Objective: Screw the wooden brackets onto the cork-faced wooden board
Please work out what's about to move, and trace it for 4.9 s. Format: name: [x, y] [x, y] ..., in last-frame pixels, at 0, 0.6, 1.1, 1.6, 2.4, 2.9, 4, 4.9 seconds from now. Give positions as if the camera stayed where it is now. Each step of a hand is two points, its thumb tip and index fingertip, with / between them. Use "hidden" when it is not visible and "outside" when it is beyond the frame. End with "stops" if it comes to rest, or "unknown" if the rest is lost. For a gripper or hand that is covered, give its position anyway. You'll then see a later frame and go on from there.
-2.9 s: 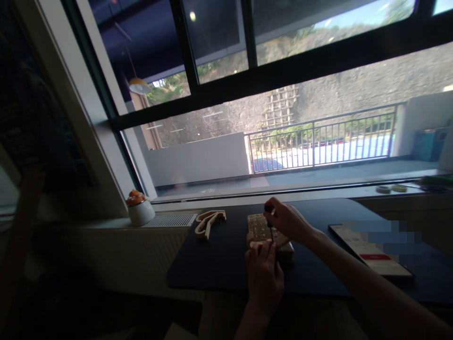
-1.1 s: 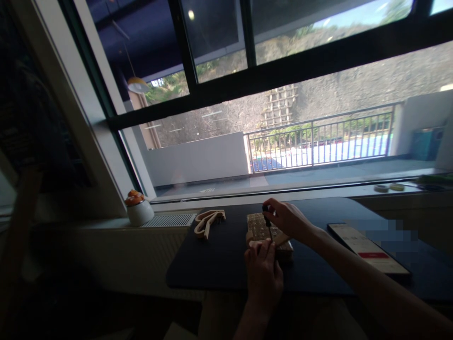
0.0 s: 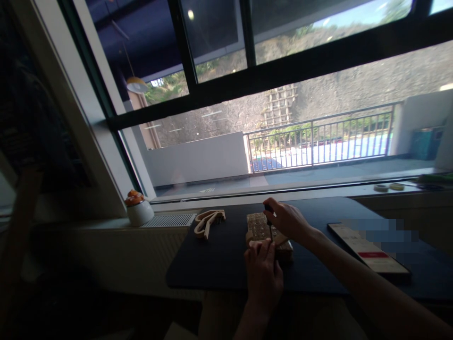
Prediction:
small black screwdriver: [270, 222] [270, 221] [269, 222] [269, 221] [269, 222] [269, 222] [268, 194] [267, 193]
left hand: [274, 261]/[276, 242] [274, 261]/[276, 242] [274, 262]/[277, 243] [274, 261]/[277, 242] [274, 261]/[276, 242] [274, 261]/[277, 242] [274, 222]/[275, 213] [272, 222]/[275, 212]
right hand: [266, 211]/[264, 206] [266, 209]/[260, 206] [266, 209]/[259, 206] [268, 208]/[261, 206] [267, 210]/[259, 205] [266, 209]/[260, 206] [265, 186]/[260, 187] [266, 188]/[259, 188]

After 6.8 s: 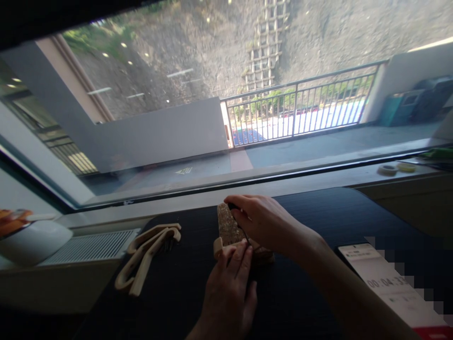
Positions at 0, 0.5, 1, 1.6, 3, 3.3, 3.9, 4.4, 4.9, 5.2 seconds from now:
small black screwdriver: [237, 219] [236, 221] [241, 219] [244, 220] [242, 222] [242, 223] [242, 227] [246, 223] [244, 223] [242, 225]
left hand: [247, 277]/[253, 248] [249, 277]/[255, 250] [247, 279]/[252, 248] [248, 282]/[252, 248] [229, 257]/[223, 228] stops
right hand: [235, 209]/[223, 204] [234, 212]/[221, 206] [235, 207]/[231, 201] [240, 208]/[236, 205] [237, 207]/[228, 202] [236, 207]/[230, 201] [237, 209]/[227, 210] [240, 205]/[234, 204] [238, 207]/[235, 204] [235, 208]/[229, 210]

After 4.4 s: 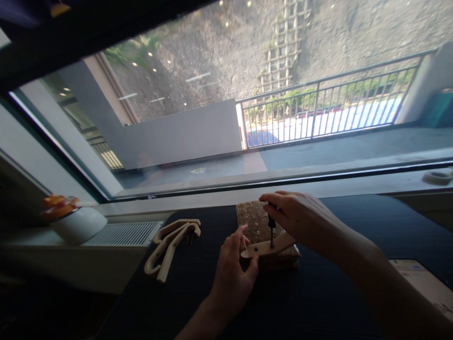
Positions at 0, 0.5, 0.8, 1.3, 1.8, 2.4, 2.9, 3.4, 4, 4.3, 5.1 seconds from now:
left hand: [251, 255]/[248, 227] [251, 255]/[247, 227] [251, 255]/[248, 227] [251, 254]/[247, 227] [252, 254]/[261, 246] [271, 287]/[277, 258] [271, 287]/[275, 256] [273, 288]/[276, 257] stops
right hand: [266, 205]/[258, 203] [264, 207]/[259, 203] [262, 207]/[254, 209] [264, 207]/[259, 205] [265, 209]/[258, 202] [264, 210]/[253, 200] [264, 211]/[252, 202] [266, 209]/[262, 208] [265, 207]/[258, 208] [265, 211]/[250, 207] [265, 209]/[250, 198]

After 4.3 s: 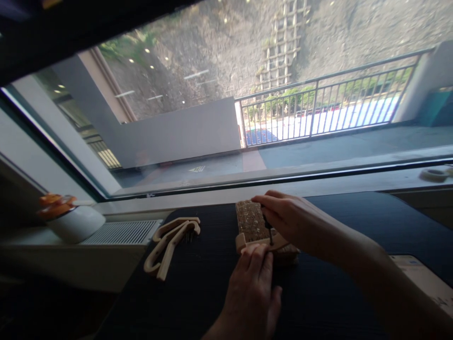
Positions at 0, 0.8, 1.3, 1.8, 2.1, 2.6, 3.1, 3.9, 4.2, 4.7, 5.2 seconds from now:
right hand: [265, 208]/[251, 204] [266, 206]/[250, 196] [266, 205]/[259, 205] [267, 206]/[258, 204] [265, 207]/[259, 205] [268, 208]/[258, 206] [266, 210]/[254, 209] [264, 206]/[256, 205] [264, 210]/[248, 204] [265, 210]/[258, 204] [268, 212]/[258, 212]

